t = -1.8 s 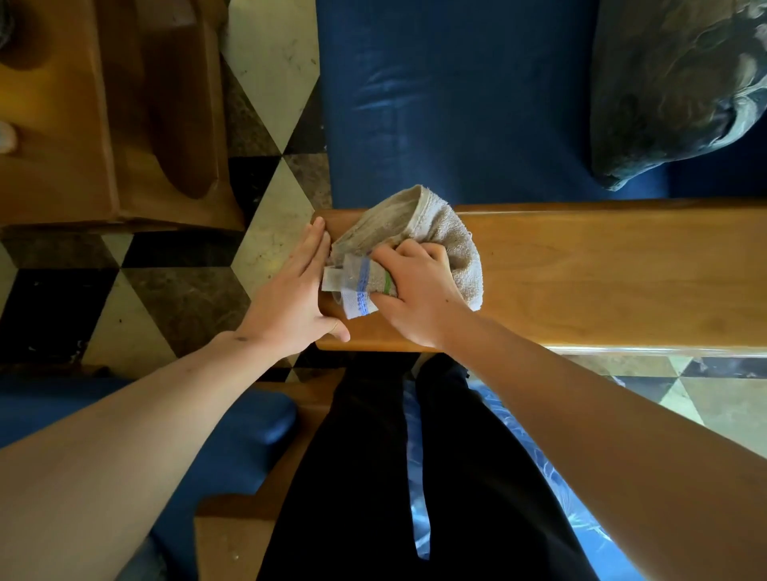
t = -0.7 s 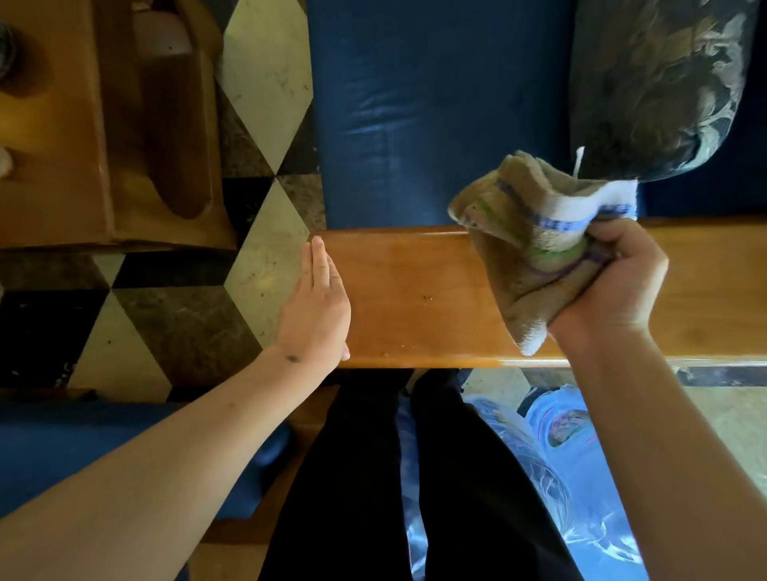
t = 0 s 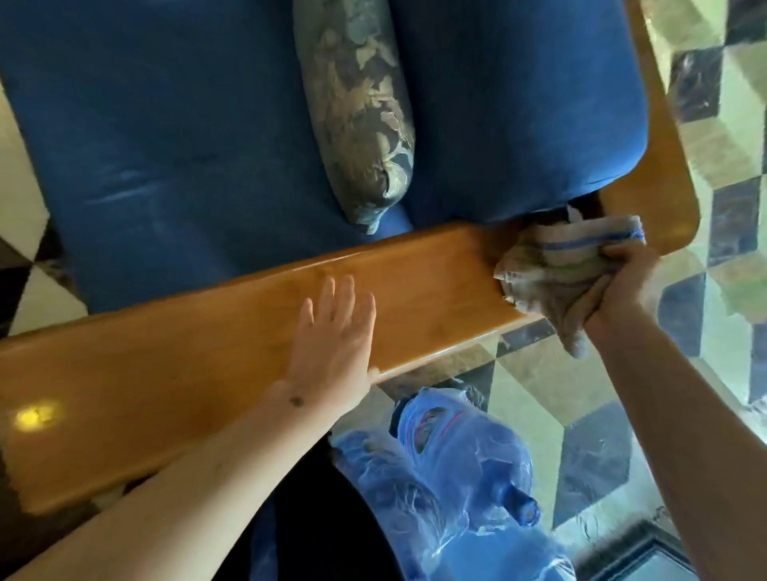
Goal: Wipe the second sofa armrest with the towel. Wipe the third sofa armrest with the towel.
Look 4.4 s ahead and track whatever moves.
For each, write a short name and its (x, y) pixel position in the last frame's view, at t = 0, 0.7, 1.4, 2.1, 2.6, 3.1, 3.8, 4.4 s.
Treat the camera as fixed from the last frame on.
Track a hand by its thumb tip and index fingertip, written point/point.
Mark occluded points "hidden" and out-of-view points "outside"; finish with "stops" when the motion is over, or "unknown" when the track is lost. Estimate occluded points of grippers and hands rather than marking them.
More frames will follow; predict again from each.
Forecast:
beige striped towel: (566, 271) (296, 305) (16, 455) (343, 285) (189, 375) (439, 312) (71, 503) hidden
left hand: (386, 364)/(369, 283) (219, 408)/(119, 328) outside (137, 396)/(103, 350) (138, 381)/(164, 377) (394, 294)/(385, 301) (20, 551)/(71, 536) unknown
right hand: (604, 249)/(595, 244) (315, 302)/(328, 320) (23, 436)/(15, 415) (346, 284)/(329, 259) (205, 371)/(191, 362) (465, 298)/(445, 290) (81, 470)/(64, 478) unknown

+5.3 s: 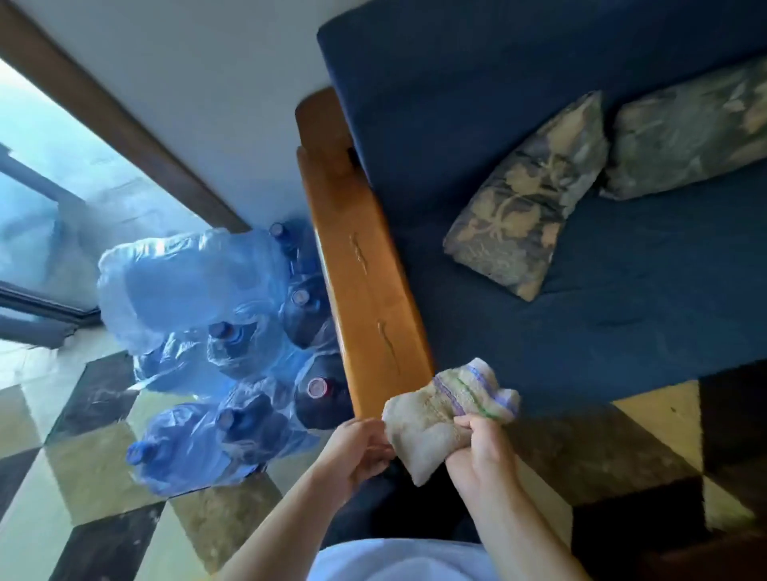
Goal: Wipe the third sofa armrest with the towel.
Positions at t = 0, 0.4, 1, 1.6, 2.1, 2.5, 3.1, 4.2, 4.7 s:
beige striped towel: (441, 416) (445, 415) (395, 379) (396, 356) (394, 355) (387, 331) (380, 342) (399, 301) (385, 269)
left hand: (386, 432)/(390, 430) (337, 420)/(342, 420) (351, 372)/(345, 337) (358, 373)/(343, 315) (362, 376)/(340, 316) (363, 376)/(335, 309) (323, 360)/(342, 318) (365, 327)/(336, 266) (363, 327)/(332, 260)
right hand: (455, 428)/(454, 398) (446, 402)/(444, 400) (364, 396)/(380, 372) (365, 382)/(376, 351) (370, 382)/(373, 342) (360, 340)/(373, 312) (352, 363)/(357, 328) (382, 293)/(408, 276) (371, 261)/(395, 245)

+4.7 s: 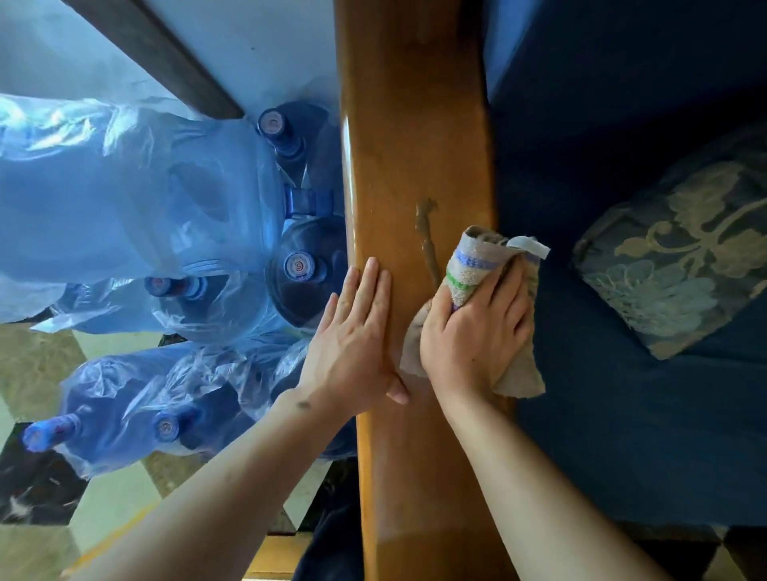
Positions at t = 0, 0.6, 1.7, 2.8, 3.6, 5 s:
beige striped towel: (479, 305) (442, 195) (440, 249) (448, 391) (426, 105) hidden
left hand: (409, 402)/(378, 262) (407, 397)/(351, 263) (405, 388)/(340, 299) (355, 276)/(371, 214) (366, 142)/(329, 101) unknown
right hand: (457, 282)/(513, 257) (387, 204)/(425, 155) (389, 271)/(408, 211) (403, 406)/(415, 344) (379, 120)/(397, 60) unknown

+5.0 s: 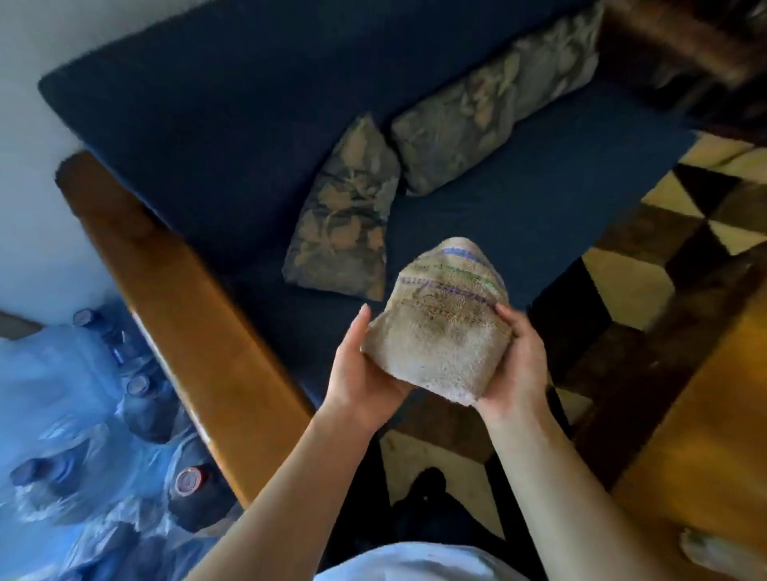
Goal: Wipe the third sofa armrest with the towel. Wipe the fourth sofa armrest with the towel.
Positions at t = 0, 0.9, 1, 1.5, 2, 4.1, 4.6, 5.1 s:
beige striped towel: (440, 323) (764, 199) outside outside outside hidden (709, 12) (693, 21)
left hand: (372, 306)/(414, 312) (715, 176)/(700, 173) (726, 150)/(709, 145) outside outside (694, 45)/(664, 24) (670, 33)/(639, 8) (669, 32)/(638, 9)
right hand: (490, 306)/(468, 291) outside outside outside outside unknown

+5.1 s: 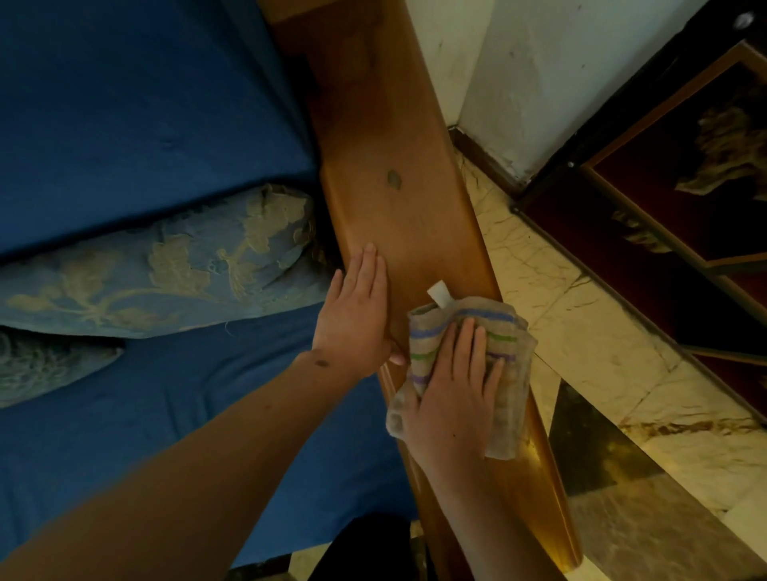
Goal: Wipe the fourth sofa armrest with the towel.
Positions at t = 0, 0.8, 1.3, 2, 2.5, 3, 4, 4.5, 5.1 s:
beige striped towel: (465, 371) (427, 192) (396, 107) (442, 353) (495, 548) (475, 323) (380, 138) (410, 296) (506, 502)
left hand: (407, 356)/(375, 250) (381, 295)/(328, 182) (379, 299)/(327, 182) (396, 429)/(356, 360) (429, 431)/(404, 356) (400, 356)/(368, 236) (397, 306)/(351, 188) (396, 414)/(394, 373) (409, 355)/(373, 311)
right hand: (412, 379)/(459, 325) (385, 194)/(432, 141) (351, 117)/(384, 60) (393, 379)/(408, 323) outside/(471, 517) (432, 339)/(461, 279) (340, 179)/(328, 125) (366, 332)/(374, 274) (464, 529)/(473, 466)

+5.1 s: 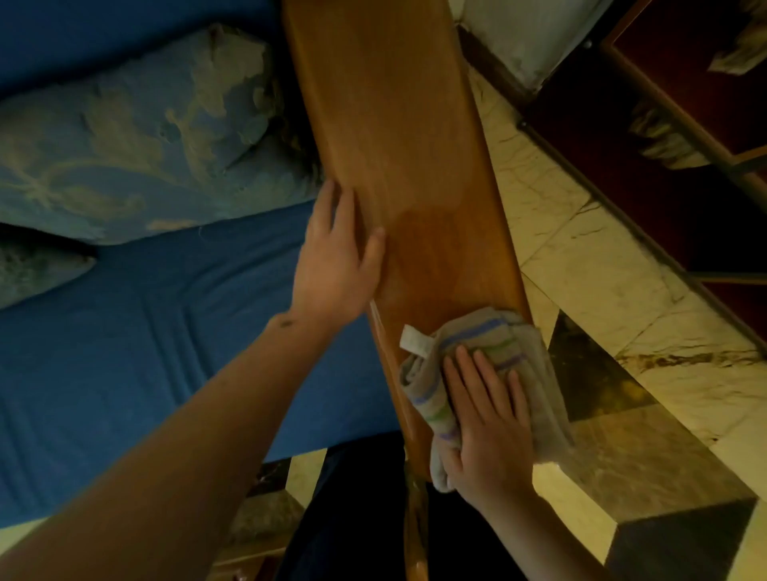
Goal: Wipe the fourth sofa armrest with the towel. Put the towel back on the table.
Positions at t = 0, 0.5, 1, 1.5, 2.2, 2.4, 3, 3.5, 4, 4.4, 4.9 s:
beige striped towel: (485, 389) (420, 82) outside (387, 170) outside hidden hidden hidden outside outside outside
left hand: (383, 228)/(343, 183) (380, 181)/(299, 44) (379, 175)/(292, 34) (398, 313)/(331, 268) outside/(367, 566) outside unknown
right hand: (440, 418)/(452, 354) (374, 111)/(396, 41) outside (341, 206)/(349, 139) outside unknown

